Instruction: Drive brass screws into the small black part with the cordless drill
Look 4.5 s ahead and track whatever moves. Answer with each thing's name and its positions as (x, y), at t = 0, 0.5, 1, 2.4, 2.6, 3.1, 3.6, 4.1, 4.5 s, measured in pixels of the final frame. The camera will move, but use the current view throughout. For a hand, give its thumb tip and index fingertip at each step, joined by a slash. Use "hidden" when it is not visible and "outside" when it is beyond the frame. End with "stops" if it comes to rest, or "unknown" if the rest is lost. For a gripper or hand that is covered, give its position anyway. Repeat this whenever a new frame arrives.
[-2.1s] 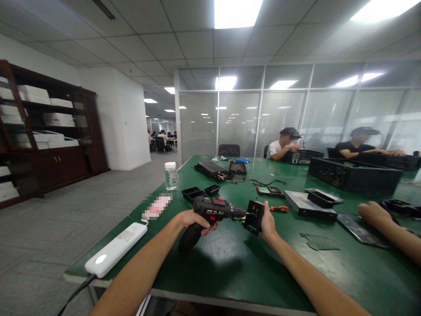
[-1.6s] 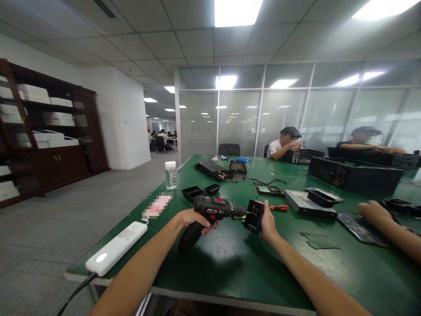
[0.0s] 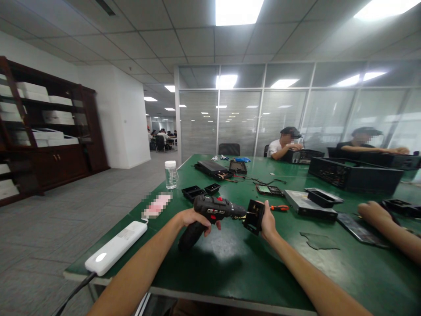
black cordless drill: (209, 210) (209, 210) (206, 208) (201, 217) (201, 223) stops
small black plastic housing: (254, 216) (255, 215) (257, 211) (257, 214) (253, 211) (237, 212) (236, 215) (236, 217) (233, 207)
left hand: (209, 225)/(221, 220) (211, 227)/(219, 224) (204, 221)/(211, 218) (193, 226)/(202, 207) (225, 227)/(223, 197) (238, 226)/(237, 208) (235, 228)/(239, 211) (232, 227)/(239, 211) (228, 212)/(227, 197)
right hand: (267, 204)/(257, 202) (267, 204)/(257, 202) (270, 202)/(258, 203) (271, 202)/(256, 203) (268, 203)/(256, 201) (245, 207)/(245, 204) (242, 220)/(241, 207) (239, 221)/(239, 208) (246, 213)/(240, 217)

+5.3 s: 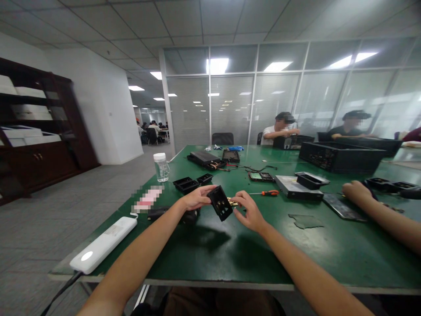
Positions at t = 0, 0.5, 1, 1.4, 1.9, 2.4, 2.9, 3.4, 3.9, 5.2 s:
small black plastic housing: (220, 203) (218, 203) (220, 203) (224, 199) (225, 199) (225, 199) (218, 187) (218, 186) (220, 189) (222, 210)
left hand: (211, 203)/(218, 188) (209, 202)/(216, 187) (213, 202)/(220, 189) (219, 196)/(224, 186) (222, 195)/(227, 192) (221, 195)/(226, 191) (214, 185)/(216, 181) (213, 186)/(215, 181) (215, 188)/(217, 184) (211, 213)/(219, 203)
right hand: (236, 211)/(231, 201) (220, 224)/(216, 207) (220, 224)/(218, 210) (225, 219)/(223, 205) (226, 221)/(223, 204) (225, 219)/(222, 205) (222, 235)/(217, 227) (232, 229)/(225, 226) (234, 227)/(230, 225) (238, 196)/(237, 196)

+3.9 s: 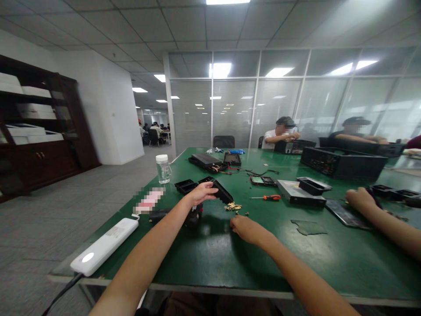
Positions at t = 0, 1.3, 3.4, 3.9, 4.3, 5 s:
black cordless drill: (191, 217) (191, 217) hidden (192, 209) (196, 205) (191, 203)
small black plastic housing: (222, 192) (224, 214) (246, 198) (243, 199) (243, 200) (247, 197)
left hand: (218, 191)/(220, 187) (213, 216)/(221, 207) unknown
right hand: (236, 231)/(232, 229) (240, 200)/(238, 200) (259, 190)/(245, 190) (255, 191)/(241, 192) (256, 191)/(242, 192) (263, 190)/(250, 191)

